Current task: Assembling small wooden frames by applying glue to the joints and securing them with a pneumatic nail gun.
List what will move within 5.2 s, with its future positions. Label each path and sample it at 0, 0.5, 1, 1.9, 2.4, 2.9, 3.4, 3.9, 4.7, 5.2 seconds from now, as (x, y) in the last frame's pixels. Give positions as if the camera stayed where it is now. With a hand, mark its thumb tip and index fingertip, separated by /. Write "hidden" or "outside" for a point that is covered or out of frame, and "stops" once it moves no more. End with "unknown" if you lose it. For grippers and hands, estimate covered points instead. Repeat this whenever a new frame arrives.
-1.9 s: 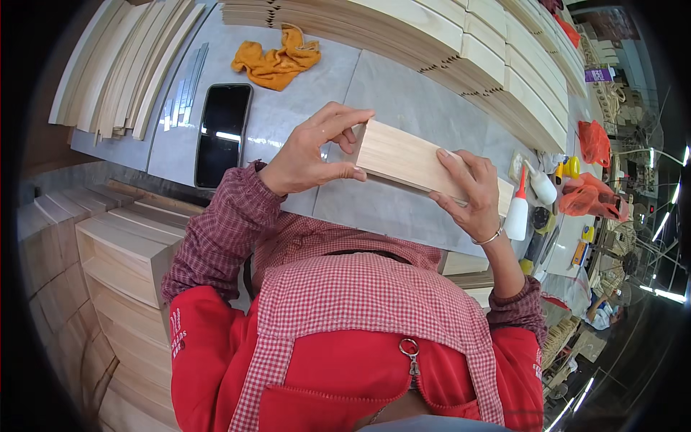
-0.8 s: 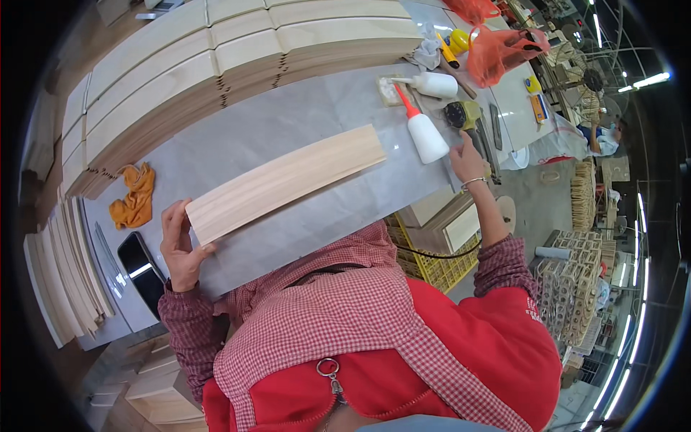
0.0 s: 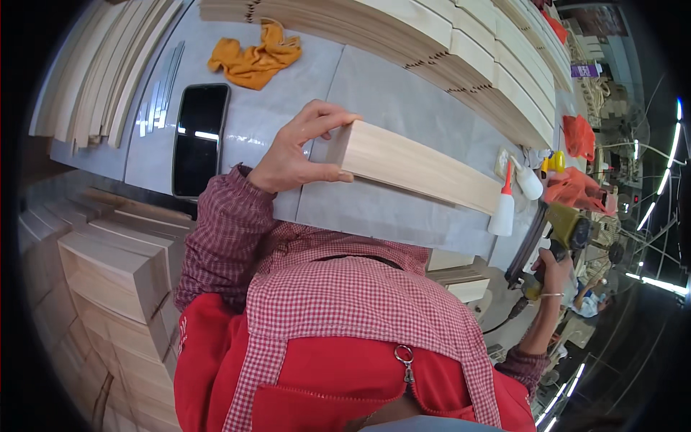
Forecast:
rectangular wooden frame: (419, 167) (412, 166) (401, 167) (402, 149) (398, 149) (406, 160) (421, 162) (399, 148) (400, 154) (400, 154)
yellow pneumatic nail gun: (559, 240) (484, 167) (460, 146) (470, 189) (459, 193) (497, 204) (556, 245) (525, 228) stops
white glue bottle with red nozzle: (503, 210) (503, 210) (503, 210) (503, 210) (503, 210) (503, 210) (503, 210) (503, 210) (507, 211) (477, 179)
left hand: (345, 181)/(358, 121) (356, 181)/(368, 127) (356, 186)/(370, 126) (359, 179)/(370, 125) (356, 180)/(370, 125) (359, 175)/(366, 130) (338, 159)/(348, 134) (324, 100)/(330, 82) (305, 143)/(309, 125) (299, 155)/(305, 140)
right hand: (543, 248)/(543, 248) (476, 227)/(483, 217) (458, 214)/(468, 194) (464, 260)/(467, 222) (455, 260)/(460, 222) (478, 261)/(483, 253) (541, 249)/(542, 249) (514, 235)/(528, 232) (507, 220)/(514, 219) (501, 183)/(493, 161)

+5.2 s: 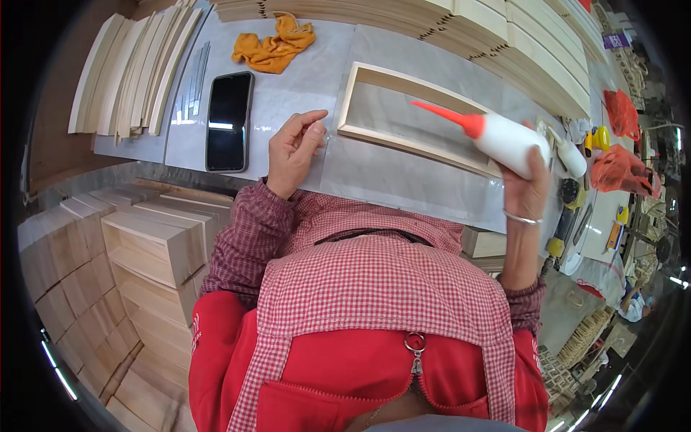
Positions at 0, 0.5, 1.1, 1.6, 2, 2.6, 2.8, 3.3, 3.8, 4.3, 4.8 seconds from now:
white glue bottle with red nozzle: (502, 140) (443, 122) (452, 95) (458, 71) (492, 93) (528, 122) (509, 105) (544, 134) (564, 165) (559, 190) (545, 205)
right hand: (532, 147)/(525, 126) (471, 122)/(472, 99) (478, 96)/(481, 79) (483, 70)/(489, 56) (513, 95)/(518, 81) (542, 124)/(544, 111) (526, 109)/(529, 94) (556, 137)/(560, 123) (575, 170)/(578, 159) (568, 195)/(574, 184) (552, 210)/(560, 193)

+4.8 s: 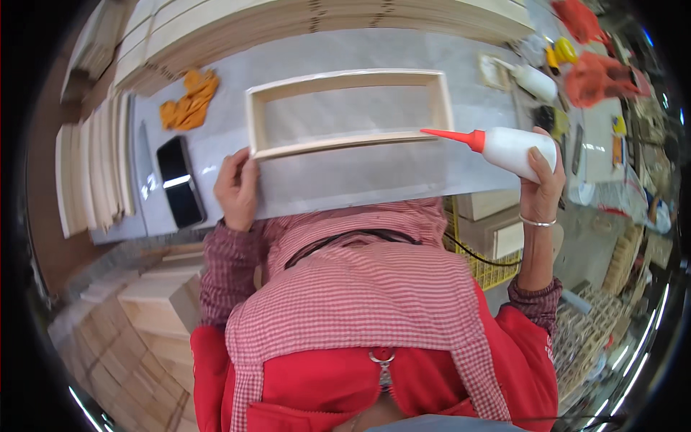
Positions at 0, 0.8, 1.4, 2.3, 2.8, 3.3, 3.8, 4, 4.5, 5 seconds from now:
white glue bottle with red nozzle: (511, 150) (379, 116) (485, 141) (520, 160) (530, 131) (513, 129) stops
right hand: (524, 152)/(531, 127) (385, 109)/(397, 74) (504, 138)/(512, 114) (539, 161)/(546, 145) (549, 138)/(547, 134) (443, 145)/(475, 122) (448, 139)/(469, 123) (451, 138)/(447, 143) (511, 209)/(500, 212) (496, 224)/(511, 237)

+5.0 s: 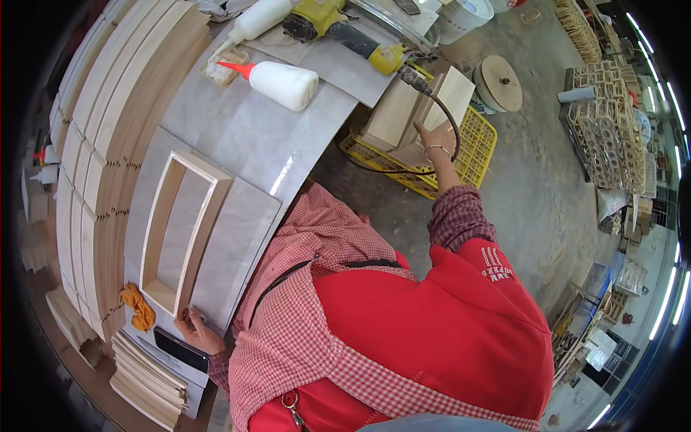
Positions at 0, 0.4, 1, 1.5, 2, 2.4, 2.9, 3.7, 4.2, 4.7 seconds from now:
flat wooden panel: (448, 103) (444, 95) (311, 259) (174, 266) (167, 251) (160, 241) (169, 211) (172, 207) (170, 198) (172, 195)
left hand: (188, 311)/(185, 308) (191, 317)/(186, 311) (262, 310)/(230, 241) (228, 310)/(179, 256) (211, 305)/(161, 264) (205, 260)/(172, 212) (209, 227)/(185, 178) (208, 231)/(180, 185) stops
right hand: (419, 125)/(446, 120) (424, 120)/(447, 112) (473, 236)/(423, 203) (225, 222)/(191, 207) (205, 217)/(202, 211) (221, 173)/(211, 177) (245, 177)/(235, 171) (239, 182)/(226, 176) (228, 187)/(217, 173) (220, 192)/(206, 174)

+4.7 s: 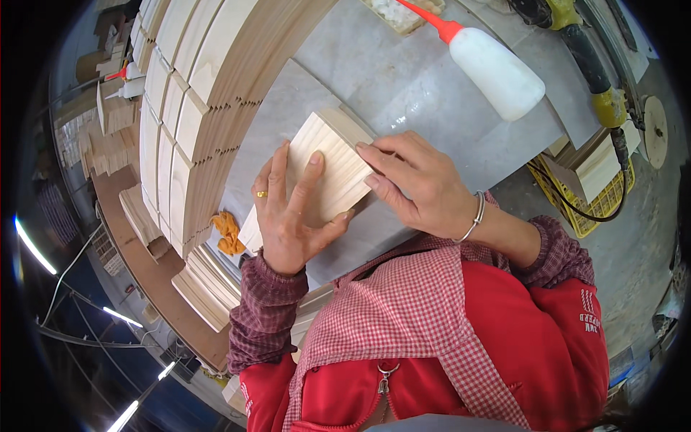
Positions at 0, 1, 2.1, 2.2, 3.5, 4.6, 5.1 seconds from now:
yellow pneumatic nail gun: (575, 38) (575, 38) (575, 38) (575, 38) (565, 10) (276, 140) (266, 152)
flat wooden panel: (313, 173) (312, 181) (302, 202) (321, 183) (305, 192) hidden (303, 193)
left hand: (345, 210)/(323, 155) (347, 208)/(323, 152) (366, 185)/(321, 152) (346, 137)/(338, 126) (359, 186)/(326, 141) unknown
right hand: (378, 177)/(366, 152) (361, 193)/(369, 156) (220, 228)/(206, 215) (232, 230)/(224, 217) (574, 38)/(581, 16) (393, 126)/(407, 88) (385, 137)/(392, 95)

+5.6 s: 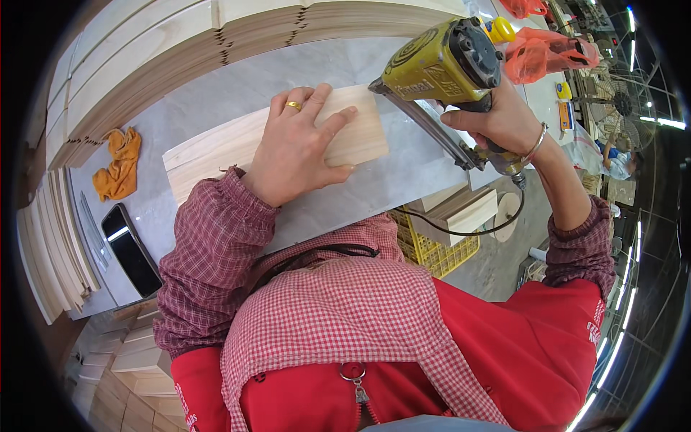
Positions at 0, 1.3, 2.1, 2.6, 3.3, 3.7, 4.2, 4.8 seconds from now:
yellow pneumatic nail gun: (450, 81) (465, 154) (460, 164) (455, 171) (384, 189) (376, 173) (306, 84) (295, 86)
flat wooden panel: hidden (276, 140) (278, 140) (276, 146) (266, 152) (266, 155) stops
right hand: (449, 121)/(449, 107) (465, 199)/(461, 176) (460, 207)/(459, 185) (450, 218)/(451, 196) (374, 250)/(376, 222) (368, 233)/(372, 206) (326, 145)/(330, 129) (326, 142)/(325, 105)

